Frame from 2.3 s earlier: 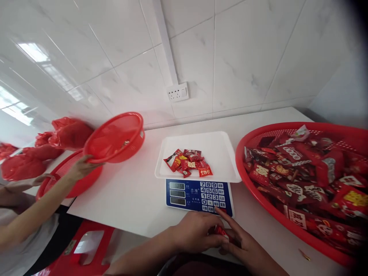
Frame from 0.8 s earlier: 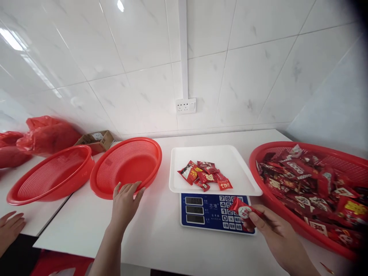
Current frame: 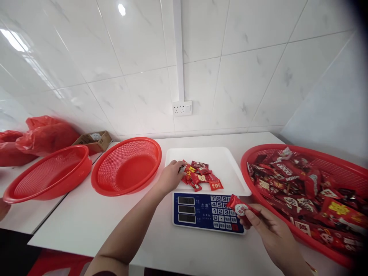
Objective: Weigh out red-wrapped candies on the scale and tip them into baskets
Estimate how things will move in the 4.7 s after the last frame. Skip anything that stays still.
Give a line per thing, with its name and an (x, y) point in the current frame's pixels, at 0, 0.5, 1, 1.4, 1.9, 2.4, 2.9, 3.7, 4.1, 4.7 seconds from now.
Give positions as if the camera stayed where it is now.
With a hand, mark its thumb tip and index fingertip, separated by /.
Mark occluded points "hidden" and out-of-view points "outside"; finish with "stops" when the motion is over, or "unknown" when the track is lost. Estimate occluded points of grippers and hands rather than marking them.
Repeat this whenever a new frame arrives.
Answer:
red candy with round white logo: (239, 209) (239, 204) (236, 205) (236, 204) (239, 208) (235, 206) (229, 189) (231, 194) (233, 196) (243, 198)
red and yellow candy with silver end: (187, 169) (144, 157) (121, 175) stops
red candy with pale lettering: (199, 178) (199, 178) (200, 178) (146, 156) (133, 172) stops
small red candy: (195, 186) (195, 186) (195, 186) (195, 186) (195, 187) (148, 159) hidden hidden hidden hidden
dark red candy: (200, 166) (200, 166) (200, 166) (200, 166) (200, 166) (200, 166) (200, 165) (203, 166) (173, 150) (141, 168)
left hand: (183, 171)/(186, 165) (146, 157)/(147, 153) (201, 182)/(200, 176) (151, 161)/(150, 155) (189, 185)/(199, 189) (151, 159)/(157, 158) (200, 172)/(198, 168) (194, 170)/(205, 165) (162, 157)/(172, 150) (216, 185)/(220, 179)
right hand: (244, 208)/(239, 212) (244, 204)/(239, 205) (239, 208)/(235, 209) (239, 205)/(234, 205) (243, 208)/(238, 211) (239, 207)/(234, 208) (232, 191)/(231, 194) (234, 196)/(231, 199) (238, 197)/(234, 199) (249, 199)/(243, 202)

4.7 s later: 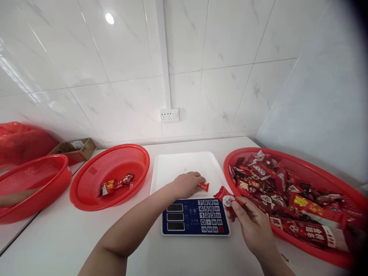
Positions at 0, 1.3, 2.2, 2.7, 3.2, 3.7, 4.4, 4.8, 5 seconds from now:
red candy with round white logo: (227, 200) (190, 184) stops
large red packet with gold emblem: hidden hidden (210, 154) (190, 169) stops
right hand: (231, 201)/(227, 204) (271, 182)/(266, 165) (214, 158)/(209, 141) (233, 167)/(225, 164) (261, 190)/(256, 180) (268, 189)/(258, 176) (254, 179)/(246, 164) (261, 184)/(250, 171) (259, 187)/(253, 186)

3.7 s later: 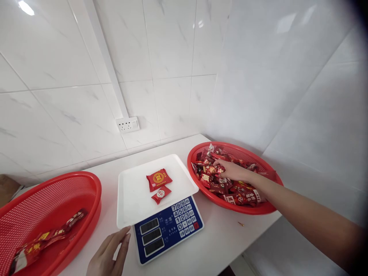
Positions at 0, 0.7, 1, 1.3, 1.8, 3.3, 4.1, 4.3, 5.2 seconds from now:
dark red candy with white label: hidden hidden hidden hidden hidden (151, 204) (142, 208) stops
dark red candy with white label: hidden hidden hidden hidden hidden (166, 201) hidden hidden (160, 196)
small red and white candy: hidden hidden hidden hidden hidden hidden (173, 180) (178, 179) (171, 190)
left hand: (128, 240)/(129, 229) (130, 241)/(132, 230) (134, 239)/(135, 229) (134, 240)/(135, 229) (130, 244)/(132, 233) (151, 203)/(148, 193) (88, 254)/(88, 246) (83, 262)/(83, 254) (91, 255)/(91, 247)
right hand: (221, 175)/(213, 167) (211, 170)/(204, 159) (216, 173)/(207, 164) (215, 176)/(212, 177) (231, 185)/(221, 185) (163, 196)/(171, 196) (163, 183)/(166, 184) (169, 179)/(169, 180) (167, 183)/(169, 182)

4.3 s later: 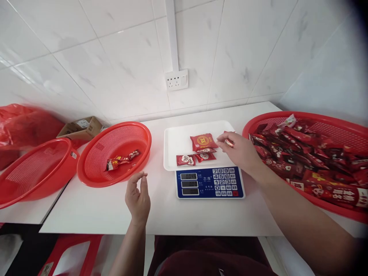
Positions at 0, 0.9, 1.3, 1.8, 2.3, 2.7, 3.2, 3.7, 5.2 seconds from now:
small red and white candy: (229, 143) (220, 151) (237, 152) (244, 155) (215, 149) (217, 146) (217, 146) (207, 147) (198, 148)
left hand: (143, 178)/(143, 173) (148, 176)/(147, 172) (145, 175)/(144, 170) (146, 174)/(145, 171) (152, 176)/(151, 172) (151, 177)/(151, 173) (152, 177)/(151, 173) (154, 176)/(152, 173) (155, 177)/(155, 173)
right hand: (217, 141)/(216, 142) (219, 142)/(218, 143) (231, 151)/(231, 138) (237, 153)/(233, 148) (220, 153)/(214, 148) (222, 147)/(220, 149) (224, 148)/(223, 149) (214, 148)/(212, 145) (277, 162)/(271, 154)

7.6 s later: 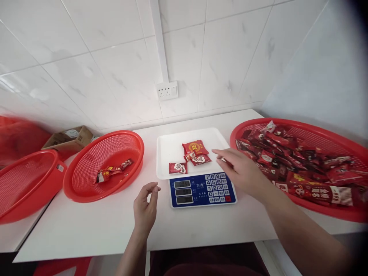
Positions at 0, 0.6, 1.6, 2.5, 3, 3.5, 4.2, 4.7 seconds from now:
red plastic basket: (26, 185) (26, 185) (59, 182) (103, 146) (119, 149) (116, 150) stops
dark red candy with white label: (178, 167) (178, 167) (178, 167) (178, 167) (178, 167) (181, 167) (126, 147) (126, 147)
left hand: (156, 188)/(156, 184) (151, 187)/(153, 184) (112, 185)/(102, 178) (125, 156)/(117, 149) (138, 168)/(137, 165) (180, 167)/(184, 161) (179, 156)/(179, 150) (191, 166)/(195, 162)
right hand: (218, 158)/(209, 152) (239, 175)/(233, 171) (254, 167)/(251, 159) (251, 168)/(249, 162) (250, 168)/(247, 164) (249, 169)/(246, 163) stops

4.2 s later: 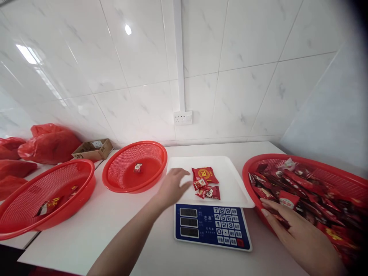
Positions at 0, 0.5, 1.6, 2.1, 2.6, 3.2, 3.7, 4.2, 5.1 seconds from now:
large red packet with gold emblem: (204, 175) (204, 175) (204, 175) (204, 175) (204, 175) (150, 156) (140, 170) stops
dark red candy with white label: (210, 192) (210, 192) (210, 192) (212, 187) (152, 160) stops
small red and white candy: (200, 183) (198, 187) hidden (127, 170) (127, 170) (127, 170) hidden hidden hidden
left hand: (189, 181)/(189, 175) (200, 194)/(204, 189) (160, 162)/(159, 157) (207, 192)/(210, 190) (190, 174)/(190, 170) (151, 155)/(154, 152) unknown
right hand: (262, 210)/(260, 203) (263, 212)/(260, 203) (262, 212)/(259, 203) (262, 212)/(258, 203) (262, 213)/(259, 204) (262, 212)/(259, 204) (284, 209)/(270, 197) (299, 230)/(285, 205) (306, 181)/(313, 184)

